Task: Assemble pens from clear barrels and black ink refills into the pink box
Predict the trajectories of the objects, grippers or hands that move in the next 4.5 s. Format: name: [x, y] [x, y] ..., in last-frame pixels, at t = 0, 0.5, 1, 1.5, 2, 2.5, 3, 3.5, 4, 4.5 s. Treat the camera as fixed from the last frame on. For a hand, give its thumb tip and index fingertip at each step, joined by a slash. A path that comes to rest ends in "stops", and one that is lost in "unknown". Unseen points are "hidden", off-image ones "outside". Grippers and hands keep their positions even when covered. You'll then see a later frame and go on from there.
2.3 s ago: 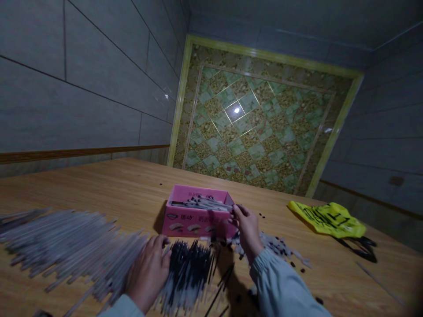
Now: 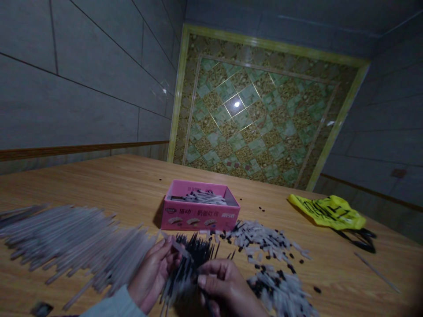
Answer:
clear pen barrel: [177, 247] [180, 249] [179, 245] [180, 245] [181, 248] [182, 251] [183, 253] stops
small black pen tip: hidden hidden hidden hidden [225, 250] [207, 260] [206, 262] hidden hidden hidden
left hand: [177, 243]/[177, 241] [185, 242]/[183, 245] [176, 248]/[178, 243] [176, 249]/[177, 242] [182, 248]/[181, 246] [189, 249]/[184, 247] [192, 251]/[183, 248] stops
right hand: [199, 278]/[197, 286] [205, 276]/[204, 266] [228, 236]/[228, 240] [245, 250]/[240, 252] [228, 252]/[226, 249] [210, 265]/[211, 260] [209, 265]/[211, 261] [210, 262]/[213, 266] [211, 258]/[209, 269] [209, 260]/[210, 276]

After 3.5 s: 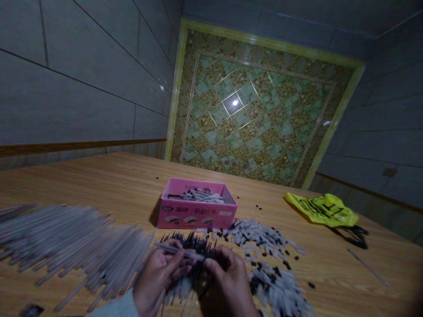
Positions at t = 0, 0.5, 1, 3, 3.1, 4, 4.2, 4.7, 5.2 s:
clear pen barrel: [180, 252] [179, 251] [181, 253] [193, 259] [193, 259] [198, 262] [197, 264] [195, 255] [213, 198]
translucent pen cap: hidden hidden hidden hidden [220, 245] [216, 255] hidden hidden hidden
left hand: [190, 250]/[180, 248] [190, 250]/[180, 246] [191, 251]/[181, 247] [193, 259]/[199, 254] [194, 258]/[199, 254] [197, 265]/[199, 277] [196, 264]/[200, 271] [183, 250]/[191, 242] [148, 244]/[150, 241]
right hand: [206, 260]/[209, 264] [207, 256]/[206, 266] [206, 258]/[206, 273] unknown

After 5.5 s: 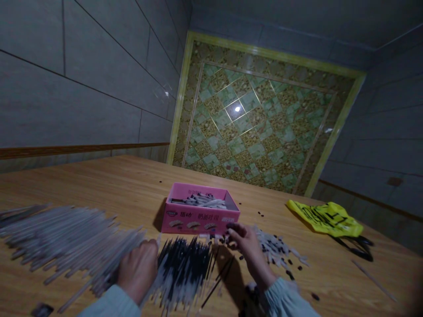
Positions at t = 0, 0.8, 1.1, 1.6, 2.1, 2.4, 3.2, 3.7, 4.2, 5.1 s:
clear pen barrel: hidden [172, 236] [185, 252] [182, 251] [183, 250] [188, 259] [181, 248] [183, 248] [184, 249] [181, 252]
black ink refill: hidden hidden [224, 250] [221, 256] [220, 258] [220, 265] hidden hidden hidden hidden
small black pen tip: hidden hidden hidden hidden hidden hidden hidden hidden [225, 262] [210, 259]
left hand: [151, 251]/[154, 253] [176, 244]/[182, 236] [179, 241]/[181, 242] [175, 248]/[177, 242] [182, 253]/[180, 247] [189, 257]/[186, 253] [178, 248]/[180, 247] [179, 250]/[181, 248] [180, 251]/[181, 249] [182, 249]/[185, 251]
right hand: [228, 231]/[227, 227] [213, 282]/[207, 276] [228, 246]/[225, 245] [231, 260]/[230, 256] [227, 262]/[225, 261] [214, 263]/[212, 256] [260, 291]/[252, 282] [245, 288]/[239, 276] [228, 264]/[225, 263] [213, 261]/[215, 255]

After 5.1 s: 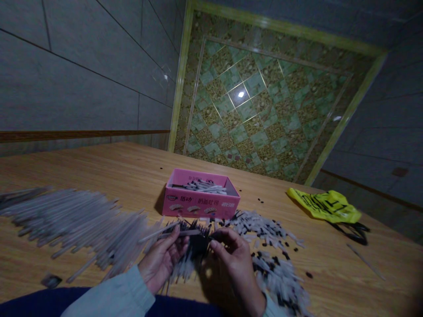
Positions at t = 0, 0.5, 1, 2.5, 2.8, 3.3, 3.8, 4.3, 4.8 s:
clear pen barrel: [181, 233] [184, 236] [185, 237] [178, 229] [187, 225] [191, 231] [191, 231] [190, 232] [197, 244]
left hand: [182, 230]/[184, 232] [188, 233]/[187, 237] [191, 235]/[183, 237] [187, 229]/[187, 226] [187, 231]/[192, 229] [189, 233]/[193, 235] [188, 233]/[193, 236] [189, 234]/[193, 238] [199, 244]/[200, 251]
right hand: [212, 242]/[214, 236] [210, 245]/[210, 241] [209, 245]/[209, 248] [225, 232]/[227, 243] [244, 253]/[239, 253] [258, 277]/[249, 270] [231, 265]/[227, 258] [224, 253]/[226, 254] [227, 224]/[225, 230]

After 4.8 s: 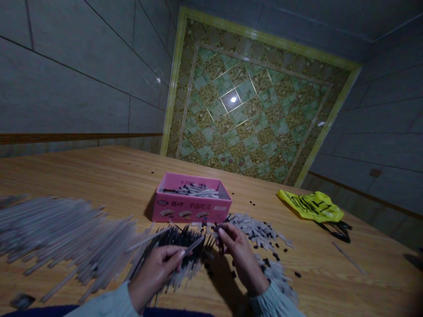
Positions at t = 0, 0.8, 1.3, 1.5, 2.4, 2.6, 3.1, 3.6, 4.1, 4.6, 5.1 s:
clear pen barrel: [188, 250] [192, 253] [192, 255] [192, 254] [205, 191] hidden hidden hidden hidden hidden hidden
translucent pen cap: [217, 232] [209, 243] hidden hidden hidden hidden hidden hidden hidden hidden hidden
clear pen barrel: hidden hidden hidden hidden hidden hidden [167, 221] [167, 230] [168, 236] stops
black ink refill: hidden hidden hidden hidden hidden hidden hidden [185, 221] [199, 236] [203, 235] [192, 238]
left hand: [189, 249]/[191, 257] [194, 255]/[187, 274] [189, 259]/[194, 263] [188, 259]/[195, 260] [152, 238]/[156, 229] [148, 242]/[154, 235] [168, 232]/[170, 228] [176, 236]/[173, 234] [165, 237]/[165, 235] [168, 240]/[169, 236] [169, 242]/[169, 236]
right hand: [218, 228]/[216, 234] [209, 243]/[204, 242] [207, 245]/[204, 251] [206, 246]/[204, 250] [221, 188]/[222, 190] [217, 206]/[216, 202] [197, 235]/[192, 228] [186, 228]/[180, 218] [212, 237]/[210, 234] [206, 241]/[203, 239] [197, 241]/[196, 231]

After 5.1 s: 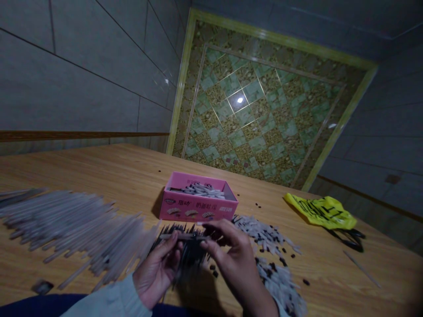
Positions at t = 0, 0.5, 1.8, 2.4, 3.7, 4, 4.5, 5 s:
left hand: [176, 240]/[177, 234] [172, 237]/[173, 233] [179, 237]/[179, 236] [184, 237]/[179, 236] [189, 240]/[183, 237] [188, 239]/[181, 237] [188, 237]/[183, 237] [188, 238]/[193, 241]
right hand: [205, 240]/[204, 231] [233, 246]/[227, 244] [201, 245]/[204, 239] [204, 245]/[203, 246] [204, 240]/[205, 263] [227, 246]/[226, 247] [235, 252]/[230, 250] unknown

